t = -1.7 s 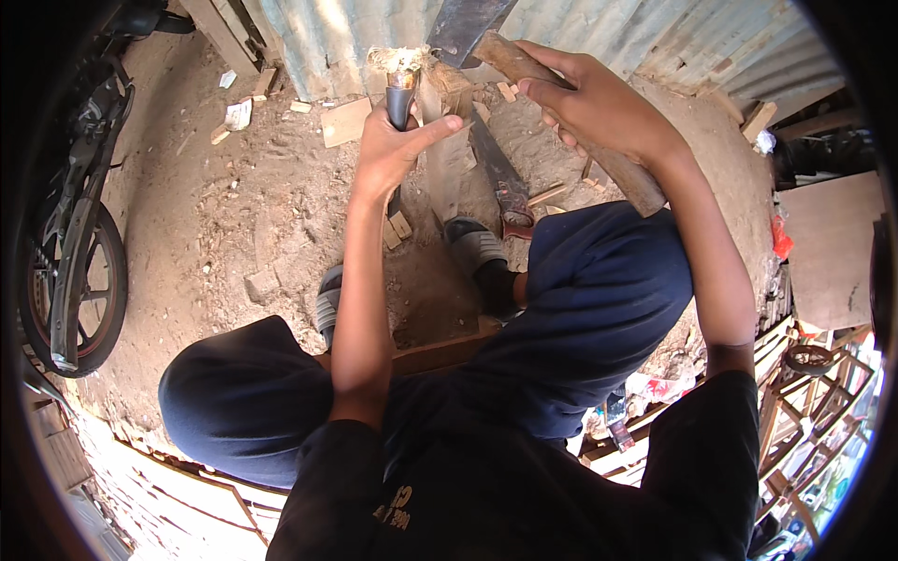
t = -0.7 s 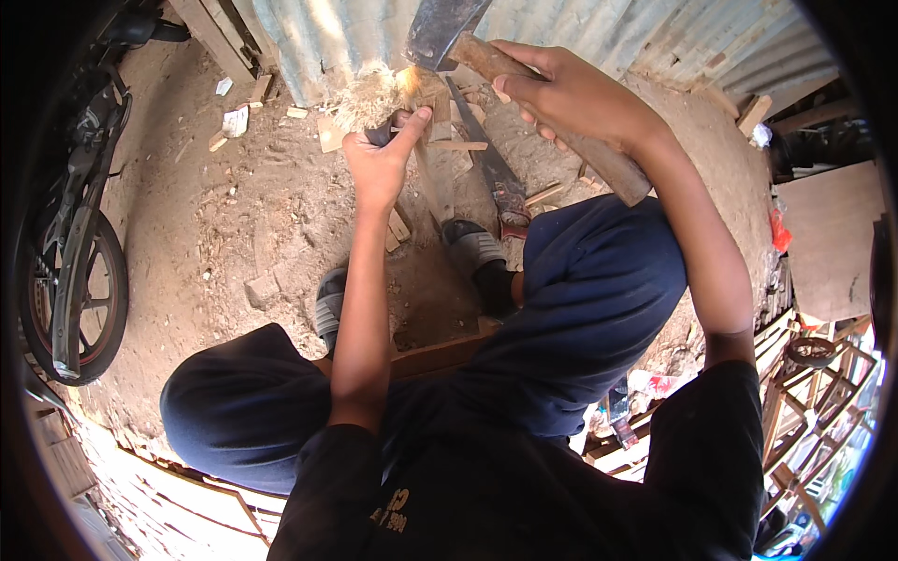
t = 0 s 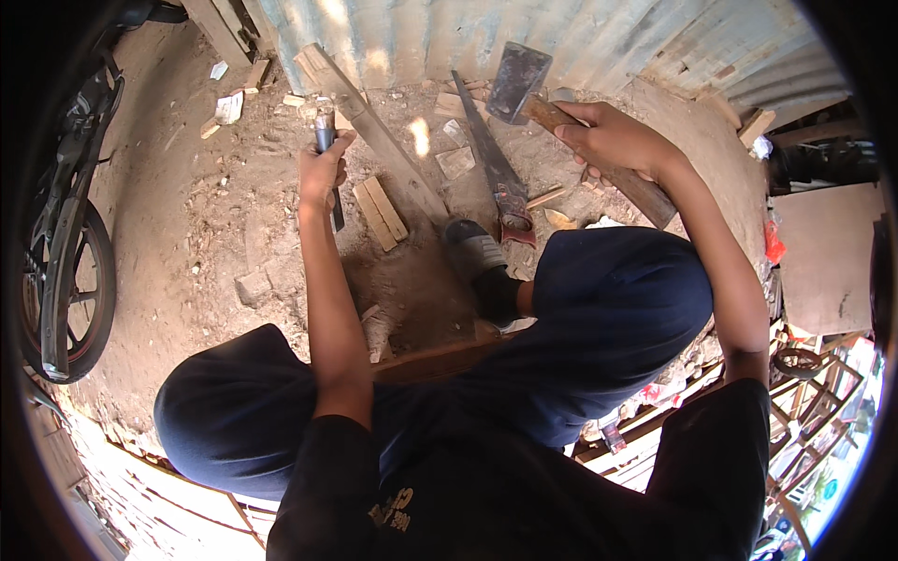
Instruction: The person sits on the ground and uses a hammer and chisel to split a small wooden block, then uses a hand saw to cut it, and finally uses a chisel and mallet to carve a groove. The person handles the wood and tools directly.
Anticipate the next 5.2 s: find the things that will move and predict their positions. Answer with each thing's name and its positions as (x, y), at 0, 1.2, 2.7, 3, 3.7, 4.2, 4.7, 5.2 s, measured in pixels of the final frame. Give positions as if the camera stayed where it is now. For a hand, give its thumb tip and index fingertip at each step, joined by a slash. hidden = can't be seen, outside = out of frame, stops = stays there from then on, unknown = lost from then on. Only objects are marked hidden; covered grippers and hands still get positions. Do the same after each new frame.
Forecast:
chisel with frayed wooden handle: (328, 157) (302, 171) (456, 145) (407, 114) (459, 11) (485, 25) (495, 21) (489, 24)
hatchet-like hammer with wooden handle: (578, 136) (580, 248) hidden hidden hidden hidden hidden hidden
long wooden beam: (379, 137) (360, 173) (496, 155) (484, 136) (456, 147) stops
left hand: (352, 134)/(345, 140) (320, 137)/(307, 157) (485, 149)/(468, 146) (418, 63)/(423, 82) outside outside outside outside
right hand: (558, 131)/(550, 114) (575, 257)/(586, 248) (546, 61)/(536, 68) (518, 57)/(520, 71) (471, 61)/(461, 68) (471, 64)/(443, 66) (473, 71)/(442, 71) (474, 62)/(456, 55)

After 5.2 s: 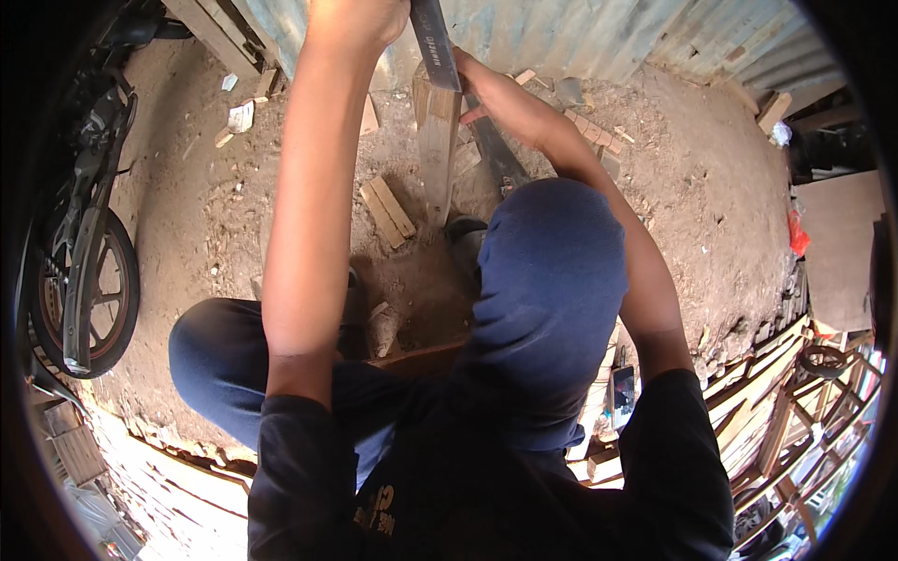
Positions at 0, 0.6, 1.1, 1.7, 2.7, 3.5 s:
chisel with frayed wooden handle: (425, 17) (424, 19) (428, 18) (440, 26) (433, 17) outside
hatchet-like hammer with wooden handle: hidden hidden hidden hidden (552, 234) (578, 217)
right hand: (445, 57)/(438, 52) (442, 58)/(432, 50) (442, 59)/(431, 53) (448, 54)/(439, 52) (536, 242)/(555, 247) (560, 214)/(567, 221)

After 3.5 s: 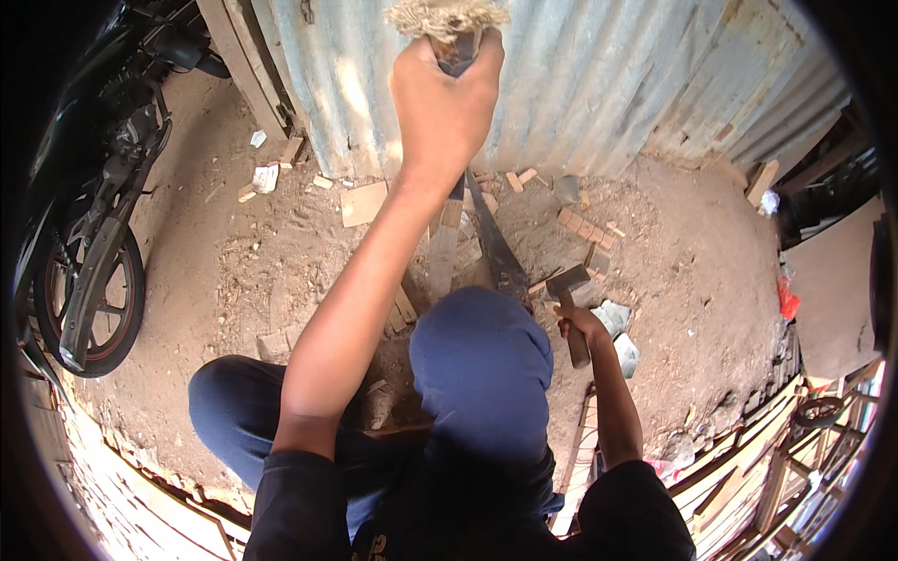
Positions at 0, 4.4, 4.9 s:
chisel with frayed wooden handle: (455, 77) (463, 145) (464, 137)
hatchet-like hammer with wooden handle: (571, 311) (695, 213) (669, 223)
left hand: (496, 39)/(481, 69) (483, 81)/(481, 98) (479, 85)/(480, 103)
right hand: (554, 308)/(560, 314) (613, 86)/(629, 127) (595, 91)/(617, 134)

